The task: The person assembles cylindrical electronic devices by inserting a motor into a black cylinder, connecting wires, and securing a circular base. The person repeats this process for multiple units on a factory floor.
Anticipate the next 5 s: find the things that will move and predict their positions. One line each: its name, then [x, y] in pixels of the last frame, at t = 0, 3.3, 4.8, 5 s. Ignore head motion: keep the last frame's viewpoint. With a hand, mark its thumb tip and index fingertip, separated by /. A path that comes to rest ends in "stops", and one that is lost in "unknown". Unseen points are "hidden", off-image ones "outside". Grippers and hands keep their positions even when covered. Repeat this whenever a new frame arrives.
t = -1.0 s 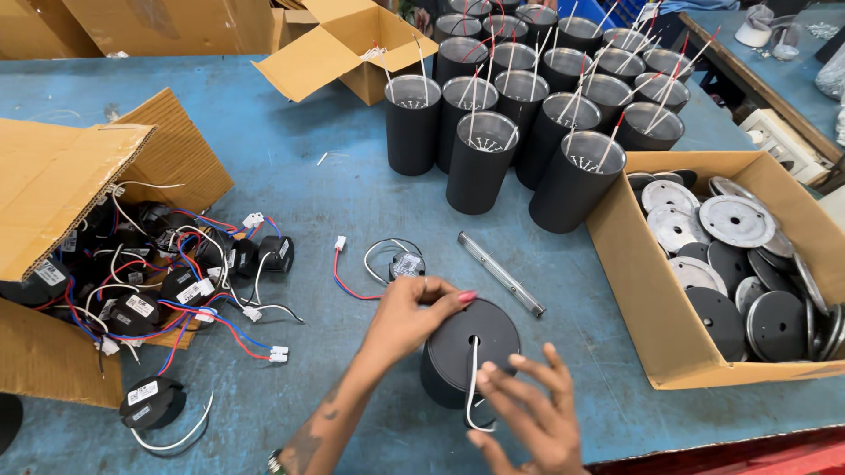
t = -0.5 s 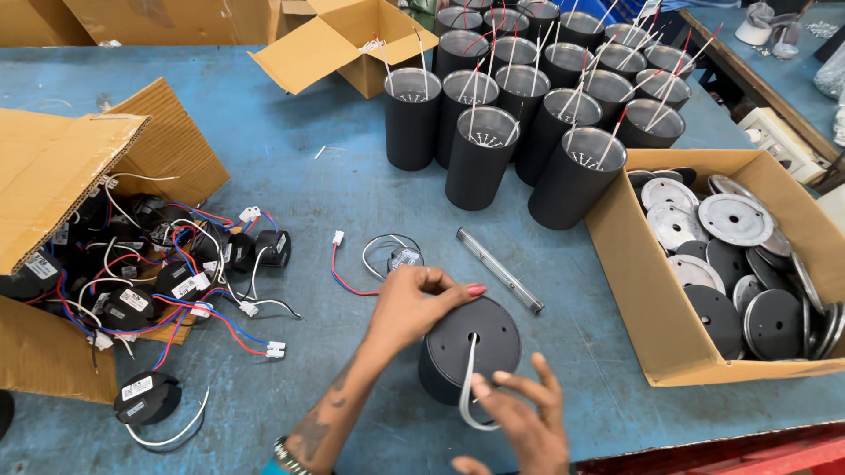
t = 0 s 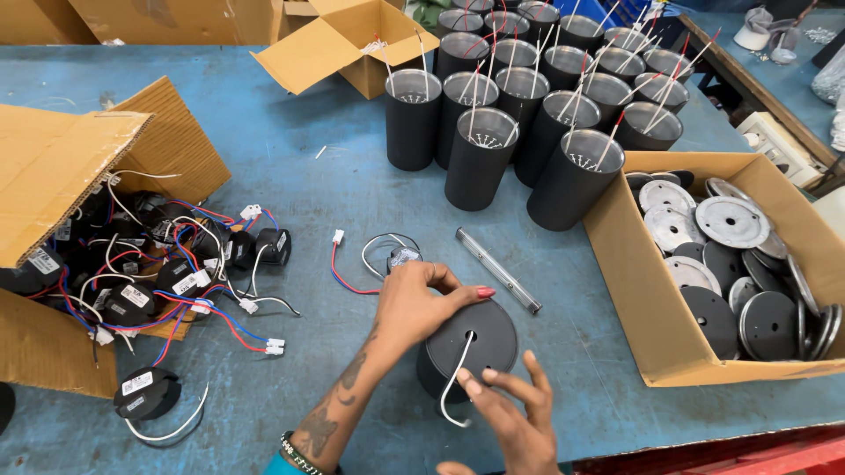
black cylinder with lid and white wire: [465, 354] outside hidden hidden
black cylinder housing: [574, 179] hidden [441, 278] [427, 316]
left hand: [475, 296]/[456, 298] [351, 363]/[355, 348] [291, 373]/[292, 348] [298, 371]/[298, 346]
right hand: [436, 457]/[475, 386] outside [476, 302]/[473, 277] [461, 340]/[457, 322]

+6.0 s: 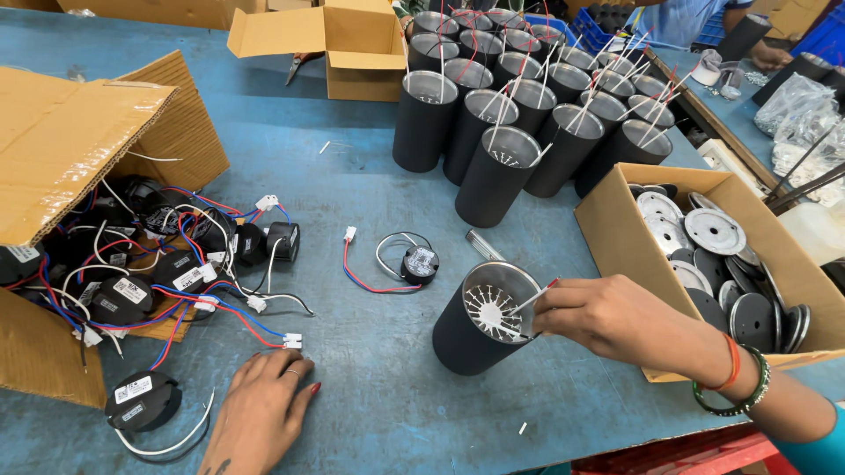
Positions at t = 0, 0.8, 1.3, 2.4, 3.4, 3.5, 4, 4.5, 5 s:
round black motor with wires: [420, 265] [420, 265] [420, 265] [420, 265] [420, 265] [414, 272] [376, 300] [322, 341] [328, 334]
black circular base plate: hidden hidden hidden [743, 249] [593, 356] stops
left hand: [310, 390]/[308, 360] [313, 391]/[311, 361] [313, 390]/[312, 361] [311, 373]/[306, 360] [348, 244]/[342, 233] [342, 243]/[337, 232] [342, 261]/[360, 241] [425, 328]/[439, 321] [433, 313]/[442, 307]
right hand: [559, 337]/[541, 329] [558, 335]/[543, 319] [613, 240]/[609, 217] [747, 241]/[753, 232] [563, 311]/[555, 282] [542, 307]/[537, 285] [517, 292]/[507, 286] [470, 318]/[454, 306] [470, 315]/[470, 303]

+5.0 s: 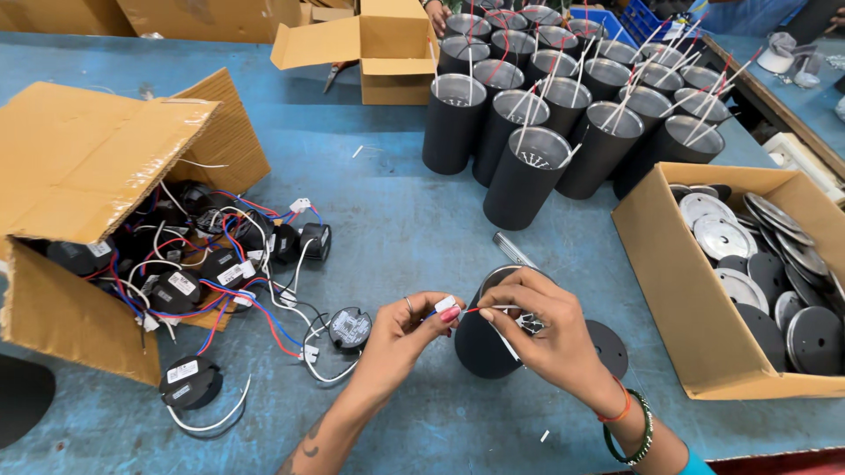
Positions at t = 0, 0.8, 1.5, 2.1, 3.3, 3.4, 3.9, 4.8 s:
round black motor with wires: [350, 329] [354, 328] [359, 337] [357, 335] [357, 335] [355, 337] [377, 345] [413, 358]
left hand: [451, 313]/[461, 307] [463, 322]/[472, 325] [441, 306]/[455, 301] [446, 312]/[455, 312] [454, 319]/[467, 322] [449, 319]/[461, 322] [417, 329]/[423, 324] [408, 372]/[425, 321]
right hand: [485, 316]/[486, 304] [484, 321]/[486, 308] [524, 342]/[511, 330] [496, 316]/[491, 300] [487, 323]/[483, 310] [491, 319]/[485, 305] [512, 304]/[507, 292] [440, 376]/[425, 367]

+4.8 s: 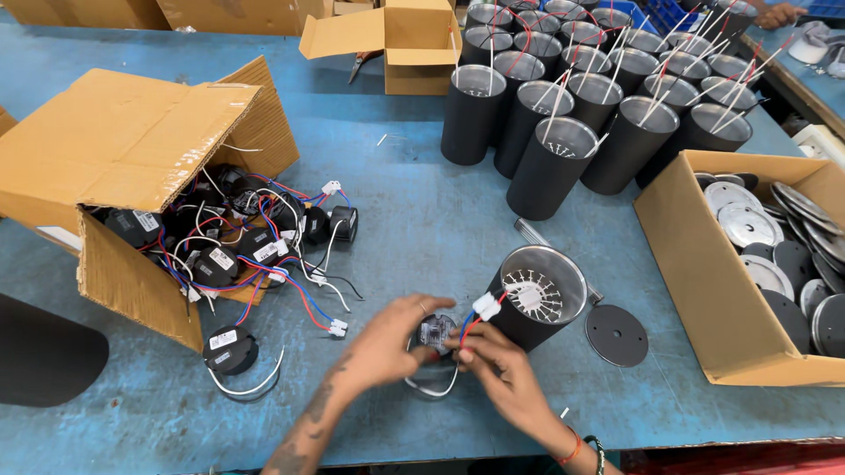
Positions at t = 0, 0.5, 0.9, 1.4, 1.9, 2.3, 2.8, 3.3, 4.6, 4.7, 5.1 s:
black cylinder housing: [531, 301] [531, 301] [531, 301] [531, 301] [531, 301] [540, 308] [535, 308] [544, 331] stops
round black motor with wires: [437, 335] [458, 367] [484, 367] [458, 333] [556, 372] [629, 359] [659, 340] [665, 332] outside outside outside
left hand: [433, 347]/[451, 299] [469, 398]/[464, 342] [515, 393]/[482, 328] [498, 358]/[483, 310] [576, 383]/[560, 315] [519, 297]/[524, 285] [542, 325]/[532, 292] [528, 323]/[532, 304] [554, 309]/[557, 282] [555, 315]/[558, 282] [557, 331]/[559, 285]
right hand: [463, 353]/[448, 345] [509, 407]/[554, 376] [515, 418]/[523, 404] [591, 446]/[565, 412] [551, 418]/[580, 366] [624, 400]/[658, 335] [692, 388]/[688, 310] [693, 379]/[688, 300] outside outside outside

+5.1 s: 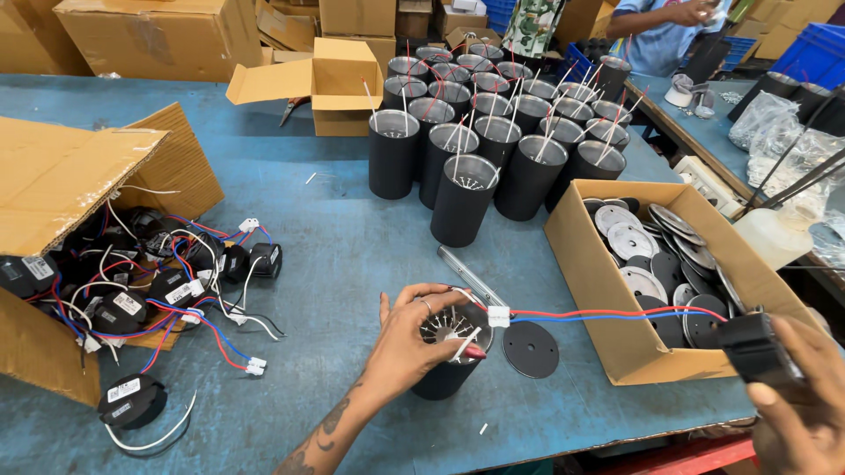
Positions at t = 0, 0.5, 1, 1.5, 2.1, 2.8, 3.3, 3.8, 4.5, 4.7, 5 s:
round black motor with wires: [758, 352] [740, 329] [718, 321] [559, 325] [464, 318] [452, 334] [465, 342] stops
left hand: [465, 347]/[465, 303] [469, 358]/[462, 304] [461, 364]/[460, 299] [480, 359]/[456, 292] [459, 339]/[441, 292] [438, 334]/[422, 270] [446, 296]/[453, 297] [440, 298]/[429, 259] [437, 308]/[445, 300] [438, 307]/[441, 301] [444, 318]/[441, 316]
right hand: [746, 381]/[774, 324] [761, 357]/[742, 312] [739, 345]/[722, 305] [553, 360]/[568, 303] [470, 355]/[468, 309] [476, 338]/[464, 325] [486, 287]/[444, 262] [463, 297]/[450, 274] [508, 330]/[490, 305] [520, 350]/[508, 334] [494, 324]/[491, 307]

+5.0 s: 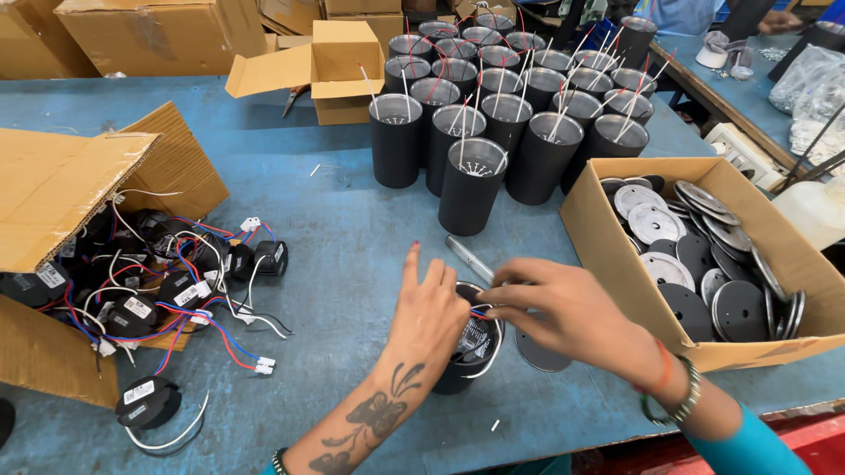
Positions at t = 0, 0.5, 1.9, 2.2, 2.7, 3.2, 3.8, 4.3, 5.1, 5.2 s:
black circular base plate: [543, 347] [543, 347] [543, 347] [543, 347] [550, 335] [544, 413] [388, 334] [409, 316] [459, 300] [460, 301]
left hand: [448, 314]/[445, 311] [462, 319]/[456, 312] [447, 341]/[449, 312] [546, 415]/[550, 375] [565, 359]/[554, 312] [532, 415]/[533, 371] [373, 350]/[362, 285] [395, 334]/[380, 275] [444, 303]/[452, 267] [448, 298]/[454, 267]
right hand: [498, 321]/[494, 303] [479, 305]/[469, 299] [454, 284]/[443, 298] [439, 304]/[434, 310] [445, 299]/[432, 304] [446, 304]/[437, 307] [431, 331]/[427, 326] [439, 317]/[436, 315] [468, 299]/[454, 297] [475, 297]/[456, 296]

